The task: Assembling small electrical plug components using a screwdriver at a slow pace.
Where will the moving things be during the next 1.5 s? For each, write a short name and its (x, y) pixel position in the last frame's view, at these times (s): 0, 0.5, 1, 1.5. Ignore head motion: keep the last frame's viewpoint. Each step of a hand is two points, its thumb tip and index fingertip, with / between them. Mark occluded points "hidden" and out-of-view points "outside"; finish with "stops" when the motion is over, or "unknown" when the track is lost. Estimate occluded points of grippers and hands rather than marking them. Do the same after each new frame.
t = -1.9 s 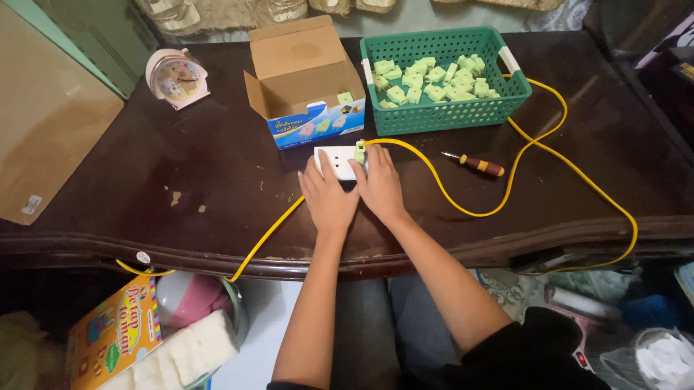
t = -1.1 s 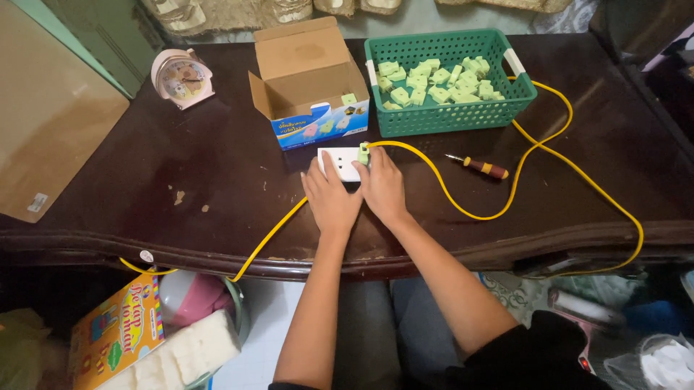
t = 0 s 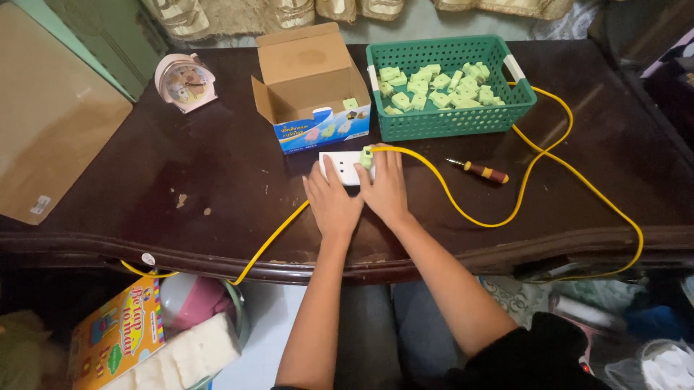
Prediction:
left hand: (364, 186)/(325, 157) (367, 185)/(326, 157) (370, 184)/(326, 156) (377, 181)/(323, 156)

